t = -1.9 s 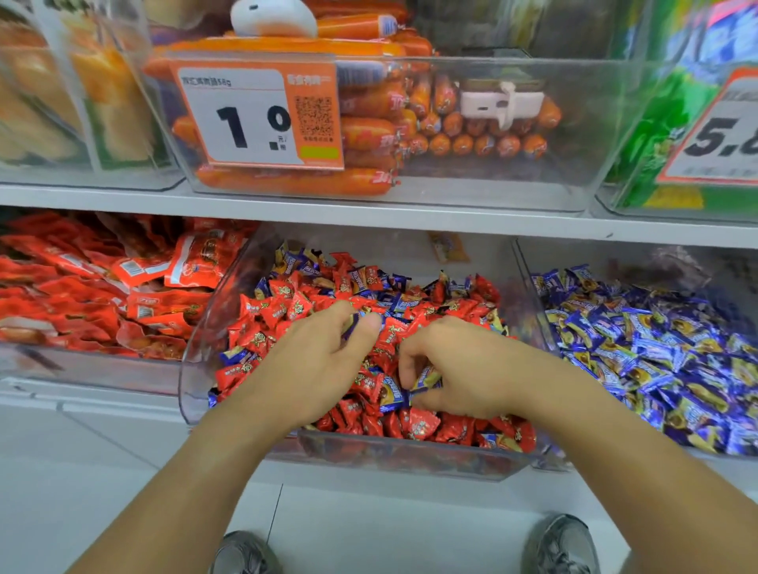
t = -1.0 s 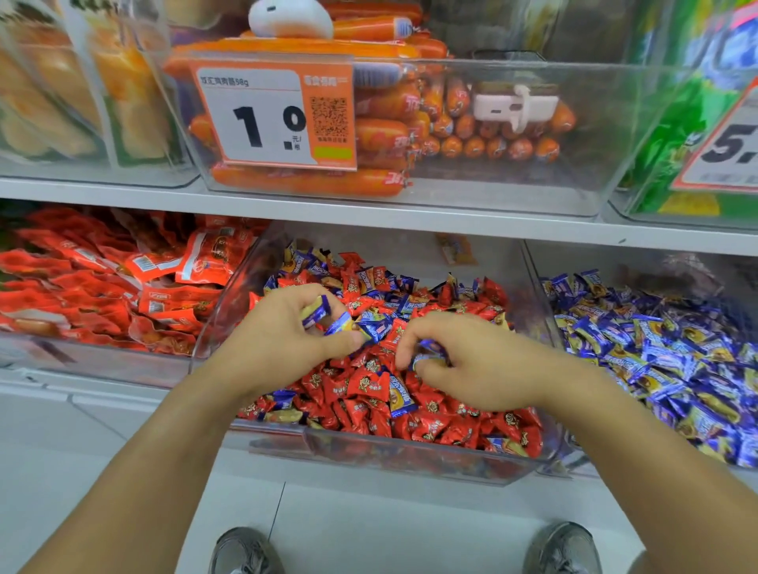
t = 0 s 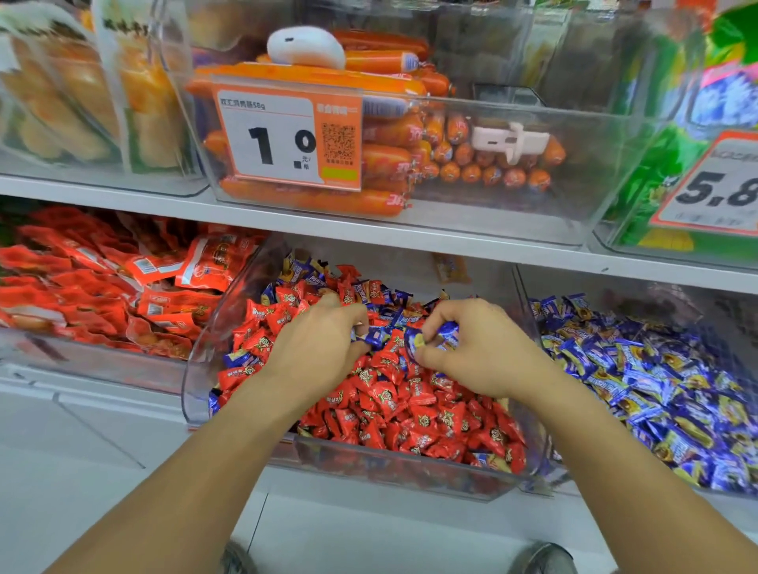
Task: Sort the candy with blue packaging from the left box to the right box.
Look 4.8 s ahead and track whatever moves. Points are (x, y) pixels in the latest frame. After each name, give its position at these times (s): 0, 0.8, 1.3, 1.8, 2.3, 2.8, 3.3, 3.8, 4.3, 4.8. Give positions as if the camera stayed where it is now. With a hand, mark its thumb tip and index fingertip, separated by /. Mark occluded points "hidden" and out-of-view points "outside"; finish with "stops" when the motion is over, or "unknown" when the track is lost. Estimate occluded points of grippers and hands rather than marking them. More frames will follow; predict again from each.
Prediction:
bunch of blue-wrapped candies: (359, 335) (349, 329) (385, 331) (575, 342) hidden hidden hidden hidden hidden hidden
bunch of blue-wrapped candies: (436, 337) (399, 319) (443, 329) (659, 333) hidden hidden hidden hidden hidden hidden
bunch of blue-wrapped candies: hidden hidden hidden hidden hidden hidden hidden (395, 327) (400, 332) (353, 296)
bunch of blue-wrapped candies: hidden hidden hidden hidden hidden hidden hidden (431, 322) (440, 304) (432, 319)
left hand: (372, 339)/(362, 330) (375, 334)/(369, 330) (418, 338)/(414, 326) (593, 354)/(608, 331) (500, 366)/(518, 348) (399, 389)/(398, 360) (397, 383)/(379, 379) (392, 334)/(410, 305) (406, 339)/(402, 312) (362, 302)/(357, 288)
right hand: (415, 347)/(426, 345) (389, 298)/(383, 310) (408, 319)/(407, 319) (615, 310)/(600, 311) (646, 340)/(631, 313) (432, 370)/(418, 323) (429, 335)/(424, 329) (429, 328)/(431, 315) (440, 307)/(433, 308) (408, 338)/(408, 321)

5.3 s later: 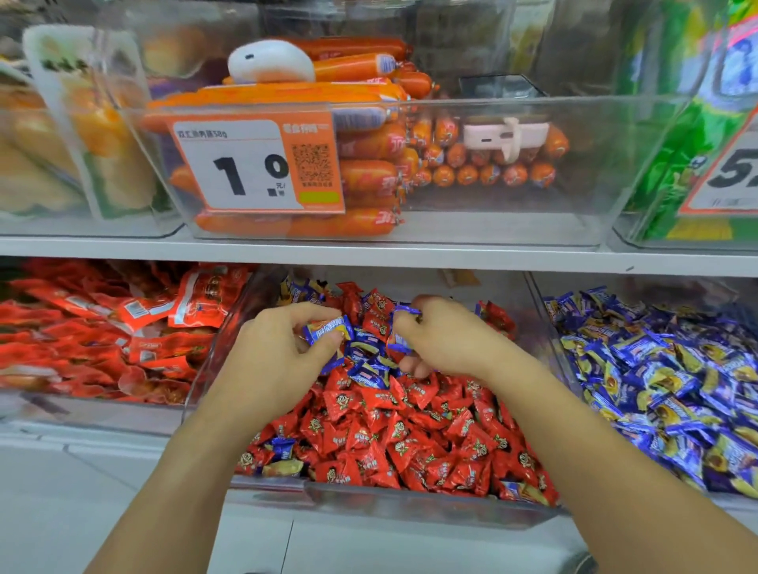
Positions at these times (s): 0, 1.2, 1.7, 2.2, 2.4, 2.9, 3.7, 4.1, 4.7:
bunch of blue-wrapped candies: (328, 331) (326, 337) (362, 342) (523, 324) (632, 317) hidden hidden hidden hidden
bunch of blue-wrapped candies: (403, 329) (392, 362) (399, 343) (608, 333) (726, 345) hidden hidden hidden hidden
left hand: (339, 328)/(347, 312) (330, 334)/(344, 319) (364, 324)/(373, 325) (539, 323)/(538, 308) (632, 322)/(654, 303) (572, 347)/(568, 325) (316, 374)/(284, 332) (316, 371)/(272, 326) (311, 379)/(244, 312)
right hand: (396, 320)/(406, 334) (372, 390)/(378, 349) (366, 370)/(379, 361) (556, 353)/(546, 300) (673, 369)/(672, 336) (674, 351)/(644, 321) (308, 308)/(302, 291) (286, 295)/(291, 290) (294, 346)/(282, 305)

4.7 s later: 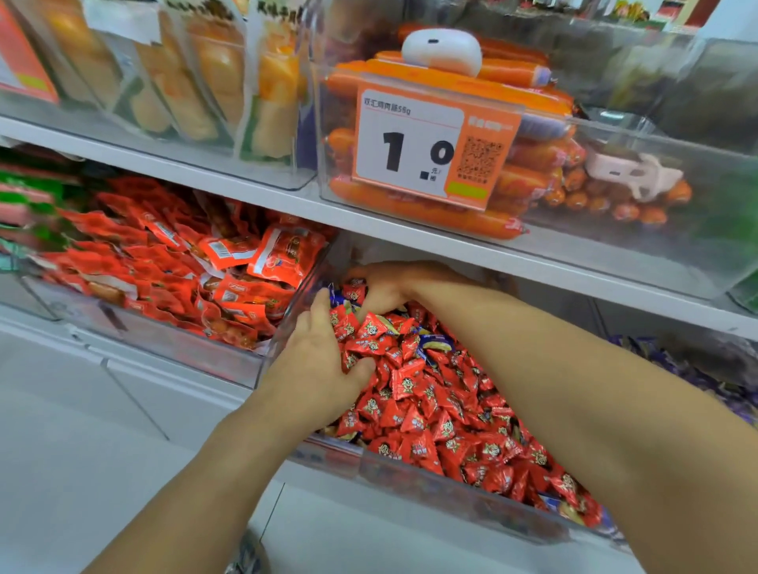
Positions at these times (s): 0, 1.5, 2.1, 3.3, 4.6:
bunch of blue-wrapped candies: hidden (384, 355) (410, 359) (420, 376) (413, 347)
bunch of blue-wrapped candies: hidden (498, 356) (540, 396) (509, 375) (478, 366)
left hand: (375, 356)/(323, 278) (408, 373)/(402, 334) (445, 366)/(429, 314) (449, 401)/(430, 361) (441, 355)/(421, 355)
right hand: (348, 320)/(340, 278) (495, 363)/(476, 335) (525, 414)/(508, 400) (485, 399)/(476, 345) (461, 365)/(468, 350)

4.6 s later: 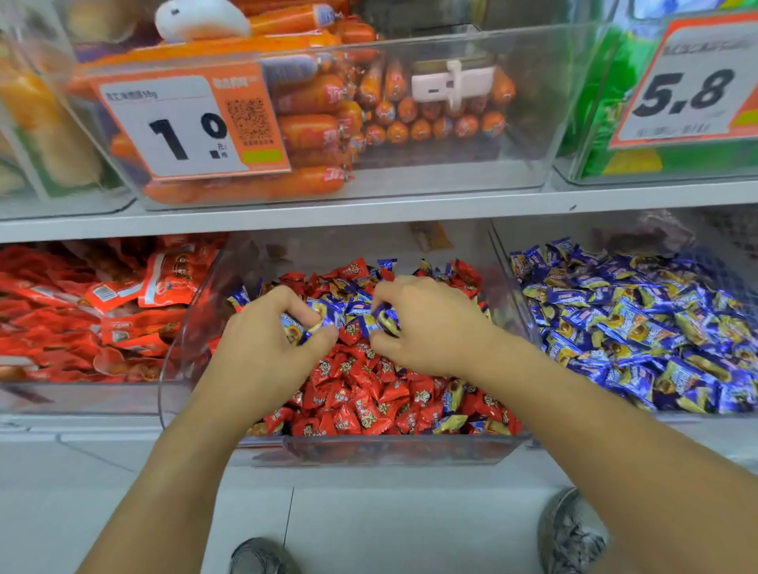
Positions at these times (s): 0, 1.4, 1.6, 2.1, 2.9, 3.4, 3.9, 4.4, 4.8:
bunch of blue-wrapped candies: hidden hidden hidden (291, 349) (287, 335) (251, 323) (251, 326) (261, 300) (302, 313)
bunch of blue-wrapped candies: hidden hidden hidden (374, 323) (330, 322) (339, 291) (310, 313) (369, 280) (422, 303)
left hand: (336, 323)/(316, 329) (419, 338)/(400, 309) (390, 350)/(361, 329) (323, 363)/(316, 326) (310, 341)/(302, 322) (267, 322)/(267, 315) (264, 330)/(265, 313) (262, 293)/(270, 271) (296, 280)/(308, 287)
right hand: (368, 326)/(375, 309) (614, 259)/(595, 257) (416, 319)/(404, 304) (357, 342)/(359, 321) (322, 334)/(311, 315) (353, 302)/(318, 283) (282, 319)/(297, 322) (352, 263)/(335, 276) (396, 298)/(389, 312)

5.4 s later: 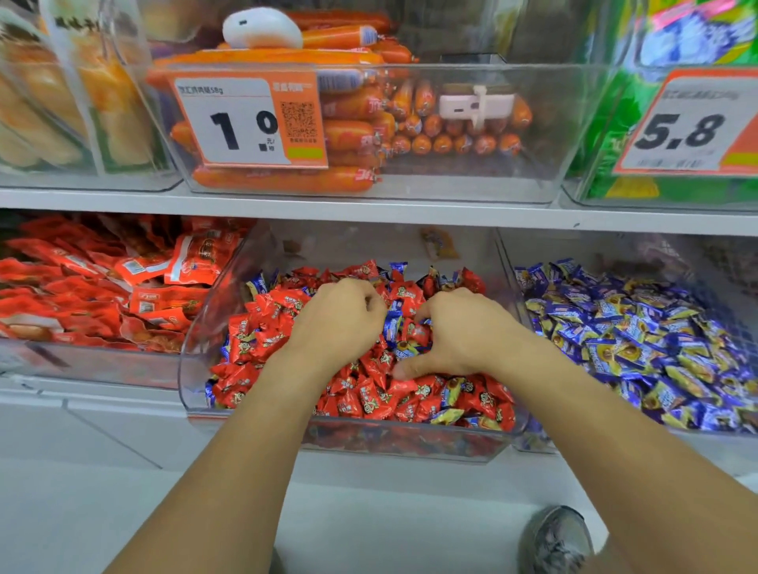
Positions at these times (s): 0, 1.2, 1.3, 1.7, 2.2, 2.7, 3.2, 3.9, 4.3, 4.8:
bunch of blue-wrapped candies: hidden (360, 317) (349, 315) (333, 310) (438, 305) (603, 291) hidden hidden hidden hidden
bunch of blue-wrapped candies: hidden (445, 297) (433, 296) (404, 302) (494, 283) (688, 275) hidden hidden hidden hidden
bunch of blue-wrapped candies: hidden hidden hidden hidden hidden hidden hidden (433, 403) (437, 364) (424, 375)
left hand: (373, 296)/(377, 310) (378, 331)/(363, 311) (365, 327)/(347, 311) (355, 319)/(342, 306) (467, 312)/(486, 294) (630, 306)/(619, 271) (470, 389)/(467, 355) (401, 370)/(404, 356) (460, 389)/(447, 345) (435, 393)/(414, 383)
right hand: (387, 377)/(422, 328) (418, 310)/(417, 309) (409, 308)/(407, 301) (388, 301)/(408, 310) (471, 263)/(462, 272) (650, 269)/(640, 262) (554, 292)/(540, 285) (427, 418)/(421, 383) (446, 374)/(441, 351) (488, 409)/(445, 407)

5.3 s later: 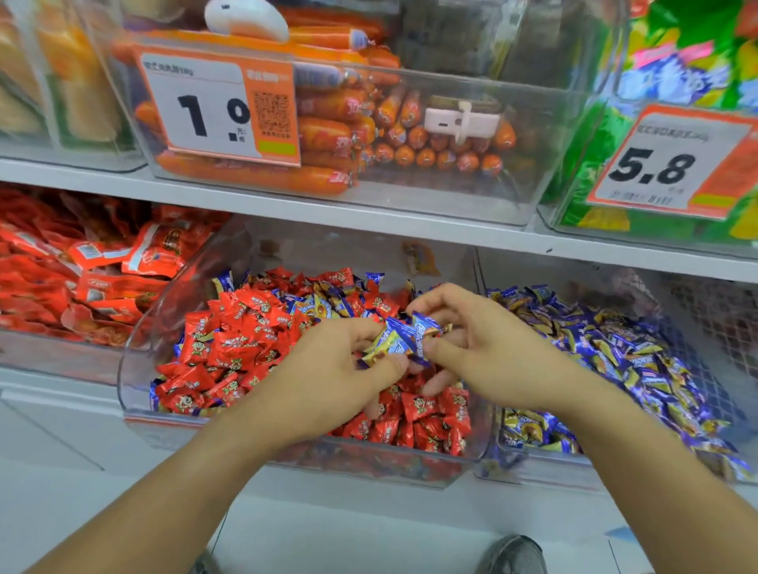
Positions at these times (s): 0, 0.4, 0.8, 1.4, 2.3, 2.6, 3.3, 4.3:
bunch of blue-wrapped candies: (405, 337) (558, 298) hidden hidden hidden hidden hidden hidden
bunch of blue-wrapped candies: hidden hidden hidden hidden (409, 354) (381, 350) (289, 309) (319, 309)
left hand: (405, 355)/(400, 366) (483, 332)/(483, 275) (436, 367)/(440, 331) (376, 362)/(376, 343) (402, 364)/(396, 304) (393, 352)/(389, 317) (300, 307)/(305, 311) (326, 319)/(313, 318)
right hand: (421, 340)/(407, 317) (536, 290)/(539, 287) (487, 304)/(479, 292) (450, 390)/(429, 348) (411, 358)/(391, 344) (382, 347)/(376, 328) (392, 302)/(369, 307) (360, 301)/(344, 294)

